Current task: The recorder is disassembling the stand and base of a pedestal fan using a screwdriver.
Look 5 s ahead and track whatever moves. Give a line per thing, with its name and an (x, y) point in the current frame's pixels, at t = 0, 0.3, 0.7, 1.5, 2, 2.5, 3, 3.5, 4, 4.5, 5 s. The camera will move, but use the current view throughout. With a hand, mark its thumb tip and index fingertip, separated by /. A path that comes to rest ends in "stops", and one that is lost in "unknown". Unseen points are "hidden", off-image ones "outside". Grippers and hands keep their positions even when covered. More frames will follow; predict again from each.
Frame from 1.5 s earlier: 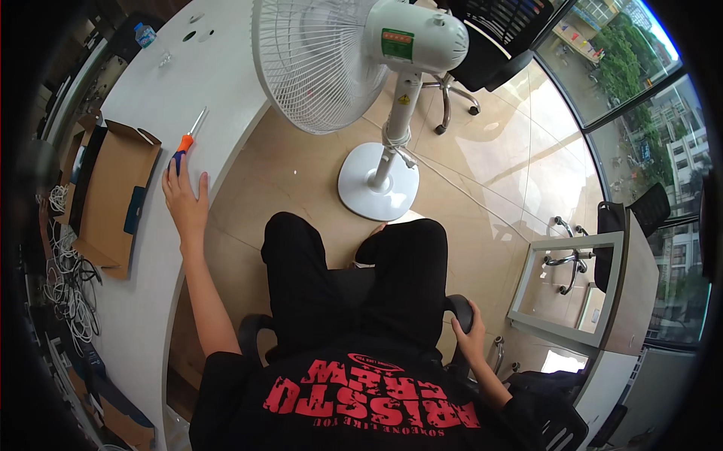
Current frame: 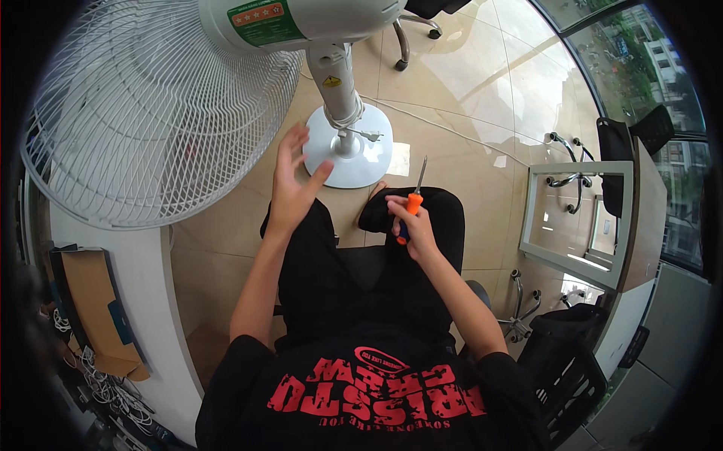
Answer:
orange and blue screwdriver: (415, 202) (404, 142) (372, 113) (370, 113) (370, 118) (365, 116) (365, 122) (361, 113) (364, 122) stops
white fan head with grille and column: (226, 45) (232, 23) (222, 29) (220, 28) (218, 30) (221, 31) (230, 30) stops
left hand: (331, 164)/(298, 126) (366, 94)/(330, 61) (353, 73)/(340, 47) (355, 72)/(346, 54) (354, 76)/(343, 50) (336, 81)/(325, 56) (337, 86)/(323, 57) stops
right hand: (391, 205)/(388, 201) (383, 143)/(382, 144) (357, 121)/(360, 118) (355, 120)/(358, 122) (353, 120)/(355, 123) (351, 120)/(351, 128) (351, 121)/(349, 124) (351, 125)/(351, 126) (348, 124)/(353, 126) (354, 116)/(350, 126) (353, 118)/(350, 129)

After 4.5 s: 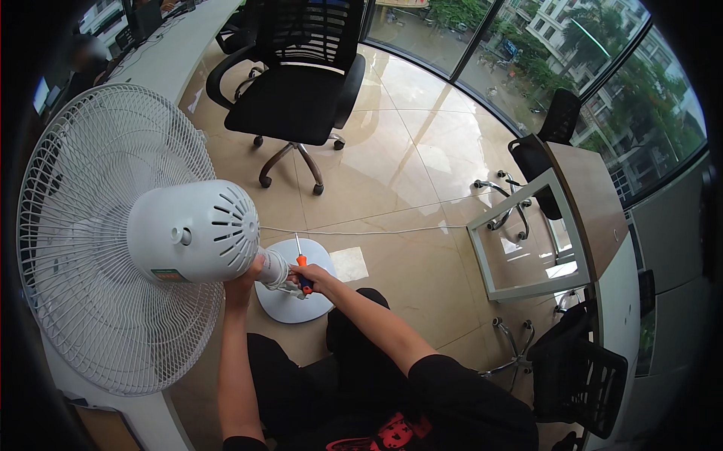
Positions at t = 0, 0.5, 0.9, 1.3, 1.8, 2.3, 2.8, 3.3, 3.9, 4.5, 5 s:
orange and blue screwdriver: (302, 262) (302, 263) (299, 261) (305, 263) (301, 262) (300, 261) (298, 262) (298, 258) (301, 260) (307, 273) (311, 277)
white fan head with grille and column: (160, 237) (159, 240) (158, 239) (158, 238) (157, 237) (154, 237) (154, 230) (153, 231) (160, 235) (217, 213) (237, 233)
left hand: (259, 261)/(240, 235) (259, 262)/(240, 236) (259, 262)/(241, 237) (260, 262)/(242, 238) (257, 261)/(240, 237) (256, 260)/(238, 236) (255, 259)/(234, 231) (256, 260)/(236, 231) (258, 260)/(242, 237) (275, 253)/(262, 240) (294, 276)/(280, 260)
right hand: (288, 264)/(288, 273) (287, 266)/(289, 276) (287, 268)/(288, 273) (290, 266)/(293, 273) (286, 265)/(289, 273) (286, 265)/(287, 271) (284, 261)/(284, 269) (284, 260)/(284, 267) (288, 262)/(289, 270) (291, 291)/(294, 261) (294, 282)/(301, 279)

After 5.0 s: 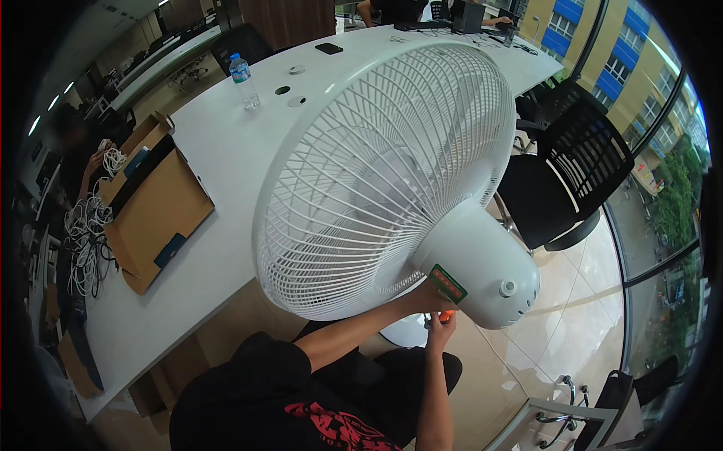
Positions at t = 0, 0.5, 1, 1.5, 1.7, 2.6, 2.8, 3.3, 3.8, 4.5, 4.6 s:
orange and blue screwdriver: (445, 317) (442, 329) (414, 338) (421, 349) (450, 374) (376, 244) (433, 321) (430, 374) (436, 379) (430, 381) (429, 381)
white fan head with grille and column: (446, 242) (382, 178) (338, 162) (322, 162) (307, 151) (292, 119) stops
white fan base with pole: (407, 321) (407, 321) (407, 321) (407, 321) (407, 321) (407, 321) (407, 321) (407, 321) (407, 321) (410, 306) (410, 306)
left hand: (457, 307)/(461, 289) (433, 307)/(444, 273) (373, 271)/(390, 235) (338, 215)/(362, 198) (322, 170)/(349, 166) (329, 294)/(338, 285) (334, 334)/(335, 316) (338, 332)/(339, 317) (360, 317)/(364, 304) (417, 280)/(409, 298) (418, 281)/(411, 300)
right hand: (433, 307)/(438, 311) (411, 331)/(438, 310) (378, 343)/(404, 331) (389, 359)/(414, 325) (419, 398)/(436, 330) (349, 250)/(381, 214) (422, 320)/(433, 323) (428, 373)/(435, 379) (438, 378)/(440, 385) stops

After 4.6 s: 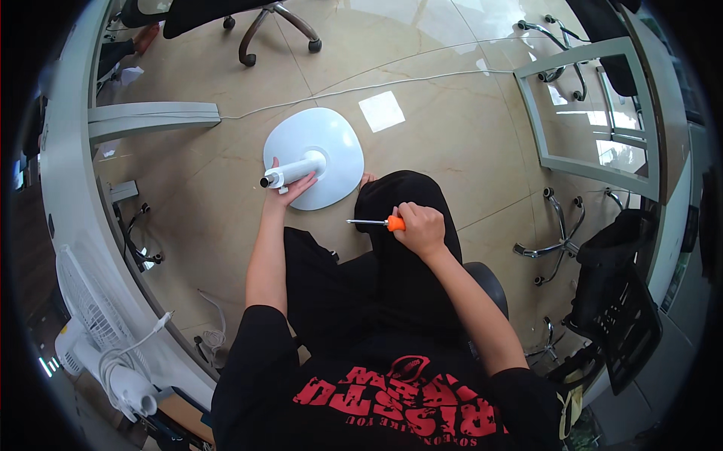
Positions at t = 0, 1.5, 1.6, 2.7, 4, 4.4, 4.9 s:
orange and blue screwdriver: (393, 223) (267, 351) (257, 365) (184, 383) stops
white fan base with pole: (313, 160) (296, 205) (292, 204) (301, 204) (379, 124) (448, 112) (392, 199)
grey star-shaped locking knob: hidden hidden hidden hidden hidden (560, 205) (443, 241)
left hand: (273, 159)/(299, 167) (306, 291)/(307, 272) (307, 292)/(308, 271) (324, 297)/(309, 265) (335, 329)/(318, 266) (395, 253)/(385, 220) (359, 249)/(365, 231)
right hand: (396, 213)/(405, 217) (288, 344)/(255, 325) (278, 357)/(243, 341) (204, 349)/(191, 341) (472, 226)/(500, 179) (529, 442)/(555, 443) (452, 446)/outside

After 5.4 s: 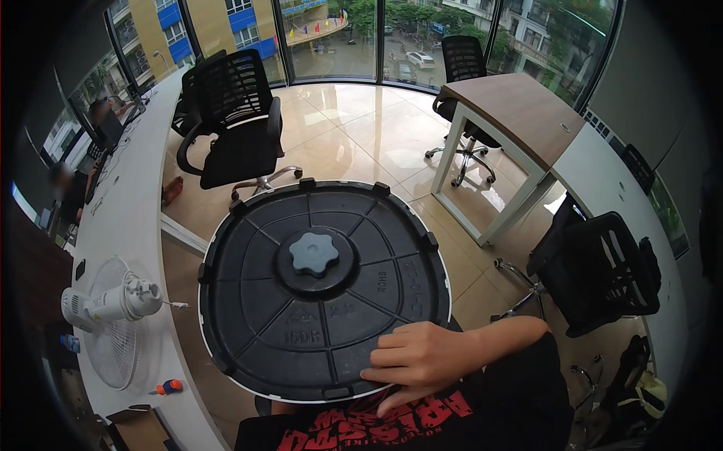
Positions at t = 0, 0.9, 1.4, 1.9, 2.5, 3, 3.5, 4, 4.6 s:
white fan base with pole: (323, 288) (331, 333) (283, 272) (300, 286) (307, 289) (304, 287) (302, 284) (309, 283) (310, 282)
grey star-shaped locking knob: (313, 253) (323, 309) (275, 258) (293, 279) (301, 283) (300, 280) (297, 277) (304, 276) (306, 276)
left hand: (287, 327)/(304, 324) (199, 377)/(229, 355) (178, 316)/(208, 297) (236, 306)/(252, 308) (250, 307)/(266, 317) (251, 305)/(262, 313) (277, 297)/(262, 287) (310, 287)/(311, 267) (311, 290)/(311, 266)
right hand: (380, 405)/(374, 368) (414, 246)/(401, 232) (353, 203)/(352, 184) (327, 240)/(330, 236) (334, 246)/(339, 244) (327, 276)/(331, 255) (324, 329)/(318, 302) (328, 332)/(324, 299) (331, 339)/(324, 300)

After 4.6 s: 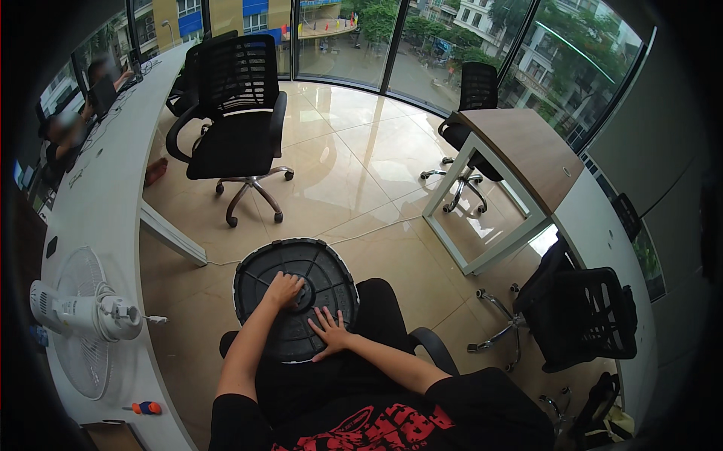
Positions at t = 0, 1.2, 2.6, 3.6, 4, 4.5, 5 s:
left hand: (295, 307)/(298, 282) (306, 300)/(284, 287) (303, 298)/(291, 284) (302, 301)/(298, 289) (300, 300)/(293, 286) (293, 297)/(281, 295) (306, 312)/(306, 305)

